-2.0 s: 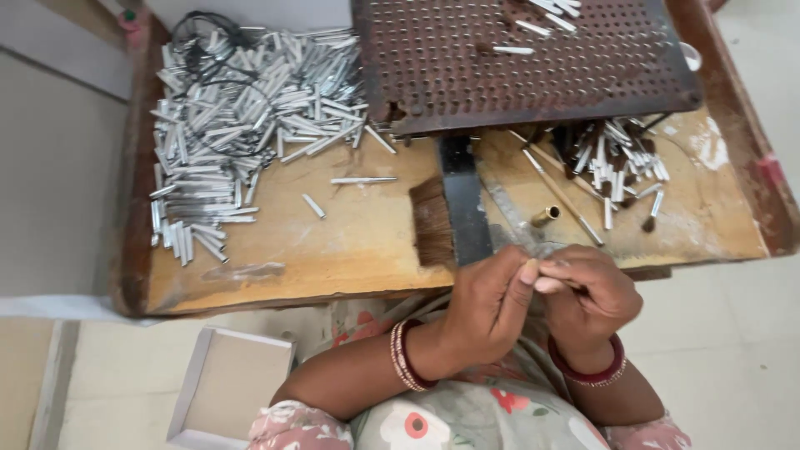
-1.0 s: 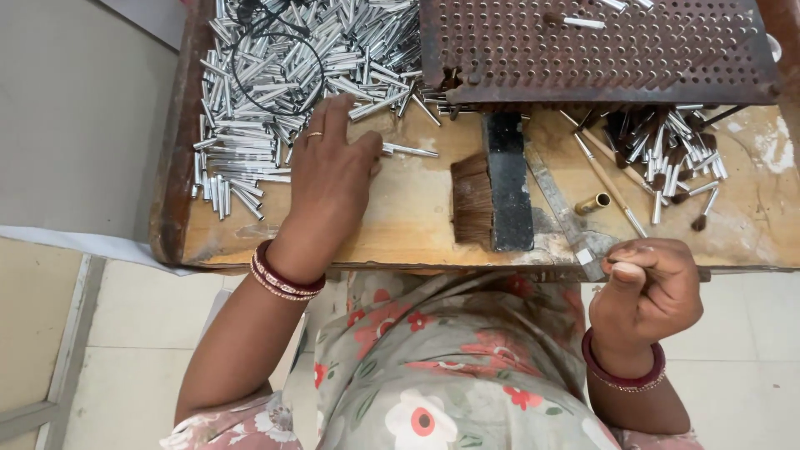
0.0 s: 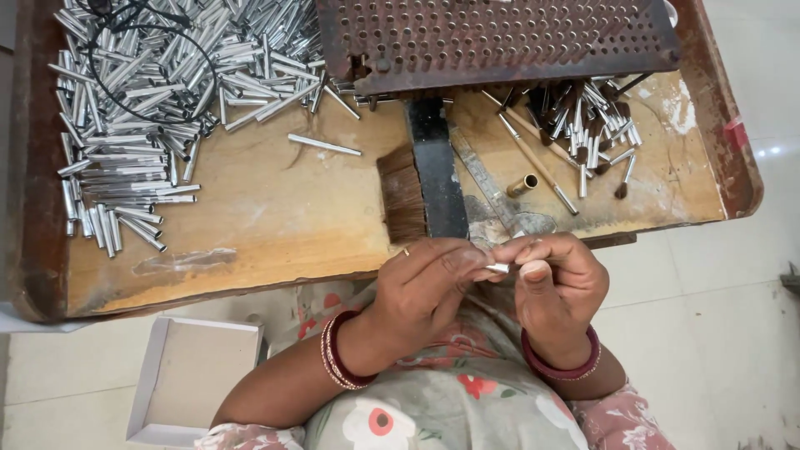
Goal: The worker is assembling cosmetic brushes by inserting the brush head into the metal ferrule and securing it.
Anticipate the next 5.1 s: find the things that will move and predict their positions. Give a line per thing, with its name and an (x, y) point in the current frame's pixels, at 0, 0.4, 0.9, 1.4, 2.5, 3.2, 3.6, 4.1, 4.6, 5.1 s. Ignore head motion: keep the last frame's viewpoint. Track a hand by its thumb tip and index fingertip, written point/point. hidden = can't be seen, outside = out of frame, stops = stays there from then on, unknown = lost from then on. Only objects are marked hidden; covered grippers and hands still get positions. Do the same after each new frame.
short silver ferrule: (495, 267) (492, 273) (482, 273) (486, 282) (403, 230) (471, 290) (479, 299) (483, 287) (524, 290) (540, 280)
tuft of brown bristles: (515, 266) (509, 275) (511, 275) hidden hidden (463, 282) (468, 280) (475, 277) (525, 273) (530, 264)
wooden rod with metal tips: (538, 164) (538, 164) (538, 164) (538, 164) (483, 269) (538, 166) stops
left hand: (467, 269)/(477, 254) (469, 274)/(477, 260) (463, 273)/(466, 263) (483, 288)/(479, 274) (405, 237)/(409, 227) (478, 300)/(468, 283) (454, 285)/(458, 281) (466, 292)/(472, 282) (502, 317)/(495, 289) (502, 321)/(486, 302)
right hand: (537, 266)/(526, 260) (505, 272)/(522, 264) (524, 294)/(534, 258) (497, 348)/(516, 253) (506, 274)/(516, 271) (478, 304)/(489, 280) (486, 309)/(495, 288) (481, 299)/(490, 287) (521, 300)/(540, 288) (551, 286)/(547, 278)

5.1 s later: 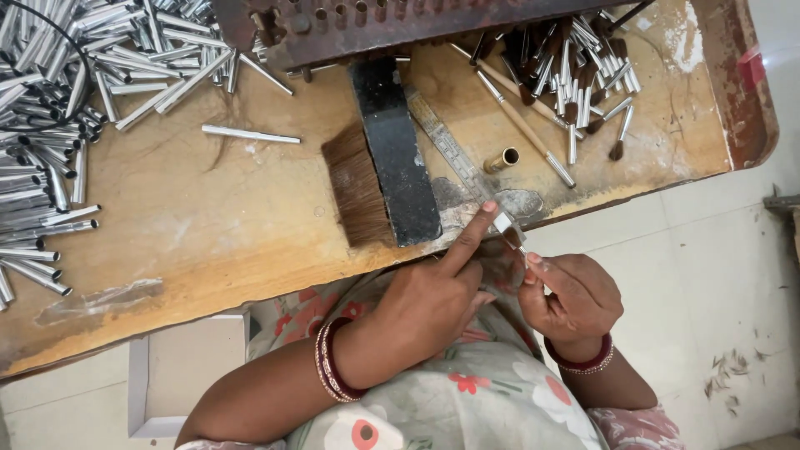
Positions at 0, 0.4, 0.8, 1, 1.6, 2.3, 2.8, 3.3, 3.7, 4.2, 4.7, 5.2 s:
short silver ferrule: (525, 259) (582, 160) hidden hidden hidden hidden hidden hidden hidden hidden hidden hidden
tuft of brown bristles: hidden hidden hidden hidden (369, 226) (419, 254) (485, 239) (535, 137) hidden hidden hidden hidden
small brass cup: (501, 160) (501, 160) (501, 160) (501, 160) (501, 160) (501, 160) (501, 160) (501, 160) (501, 160) (501, 160) (503, 144) (526, 152)
left hand: (485, 303)/(466, 284) (429, 253)/(418, 220) (393, 251)/(358, 155) (358, 281)/(304, 167) (366, 246)/(346, 206) (405, 274)/(398, 262) (432, 258)/(430, 267) (515, 167)/(534, 87) (514, 173)/(542, 63) (416, 196)/(372, 123) (357, 180)/(336, 199) (349, 177)/(324, 160)
right hand: (538, 261)/(533, 255) (581, 181)/(589, 166) (428, 228)/(433, 214) (415, 230)/(421, 212) (387, 212)/(400, 207) (438, 257)/(462, 246) (516, 235)/(513, 219) (542, 139)/(542, 137) (502, 210)/(550, 104) (507, 171)/(565, 104) (503, 150)/(509, 135) (501, 162)/(526, 140)

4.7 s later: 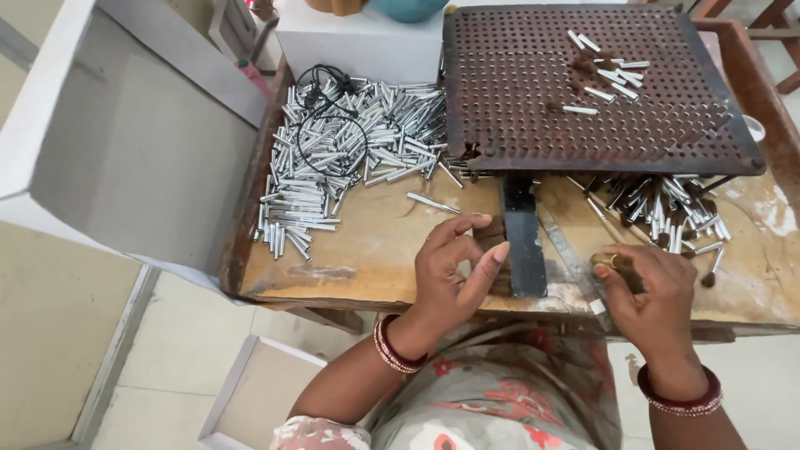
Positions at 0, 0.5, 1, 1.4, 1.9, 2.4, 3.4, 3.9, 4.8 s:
silver ferrule: (446, 207) (446, 207) (446, 207) (446, 207) (446, 207) (446, 207) (584, 337) (569, 330) (552, 327)
silver ferrule: (424, 200) (424, 200) (424, 200) (424, 200) (424, 200) (424, 200) (552, 315) hidden hidden
tuft of brown bristles: hidden hidden hidden (629, 272) (601, 307) (588, 321) (596, 325) (590, 336) (582, 336)
small brass cup: (601, 261) (621, 271) (616, 269) (600, 270) stops
left hand: (501, 248)/(483, 259) (493, 249)/(480, 236) (506, 259)/(494, 247) (557, 278)/(549, 256) (591, 311)/(587, 313) (580, 323)/(576, 327) (565, 328)/(570, 322) (548, 328)/(548, 314) (535, 324)/(538, 316)
right hand: (601, 267)/(608, 257) (600, 277)/(621, 264) (614, 268)/(630, 256) (655, 270)/(652, 272) (632, 326)/(617, 308) (593, 331)/(605, 330) (624, 330)/(621, 325) (607, 336)/(599, 330) (593, 351)/(606, 331)

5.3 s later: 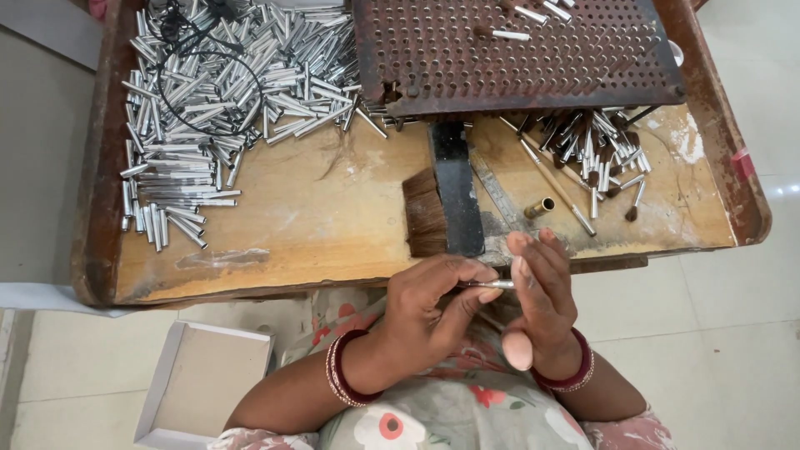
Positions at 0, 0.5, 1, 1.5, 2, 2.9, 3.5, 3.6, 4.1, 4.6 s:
wooden rod with metal tips: (556, 186) (556, 186) (557, 181) (518, 269) (492, 264) (546, 191) stops
silver ferrule: (496, 285) (533, 254) (419, 209) (421, 215) (425, 232) (497, 301) (502, 301) (502, 293) (544, 292) (547, 293)
silver ferrule: (470, 284) (376, 198) (340, 137) stops
tuft of brown bristles: hidden hidden hidden hidden hidden hidden hidden (492, 279) (540, 274) (538, 277)
left hand: (488, 290)/(486, 275) (398, 205)/(398, 184) (413, 213)/(417, 201) (415, 223)/(419, 208) (425, 240)/(426, 237) (473, 283)/(477, 284) (478, 290)/(483, 275) (498, 304)/(492, 300) (515, 322)/(508, 285) (507, 337)/(492, 315)
right hand: (520, 358)/(519, 259) (541, 263)/(546, 251) (562, 197)/(571, 188) (535, 272)/(548, 266) (512, 268)/(516, 262) (498, 313)/(506, 293) (500, 311)/(512, 299) (483, 316)/(498, 303) (545, 301)/(558, 288) (558, 298)/(555, 290)

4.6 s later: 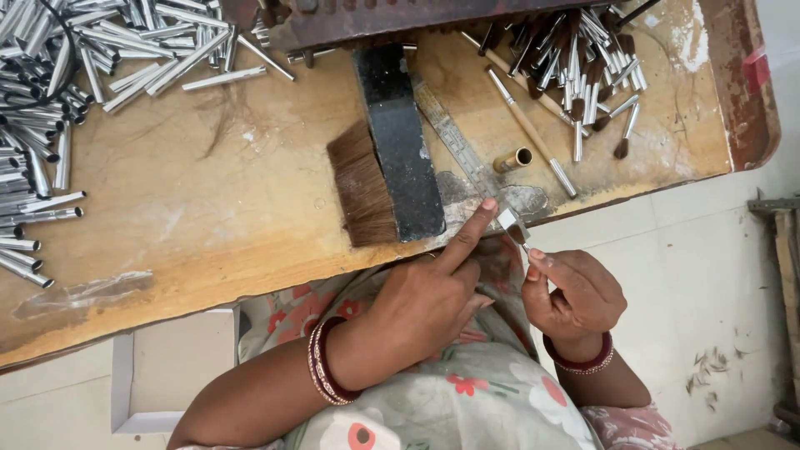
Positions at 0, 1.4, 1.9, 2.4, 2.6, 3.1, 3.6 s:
tuft of brown bristles: hidden hidden (365, 231) (378, 228) (430, 236) (451, 264) (537, 134)
left hand: (481, 306)/(463, 284) (420, 260)/(329, 149) (310, 246)/(277, 202) (366, 237)/(360, 224) (373, 258)/(354, 219) (452, 287)/(449, 290) (532, 201)/(532, 93)
right hand: (540, 257)/(537, 250) (435, 229)/(447, 211) (378, 229)/(381, 220) (387, 215)/(404, 213) (447, 251)/(460, 233) (455, 285)/(469, 264) (558, 150)/(556, 145)

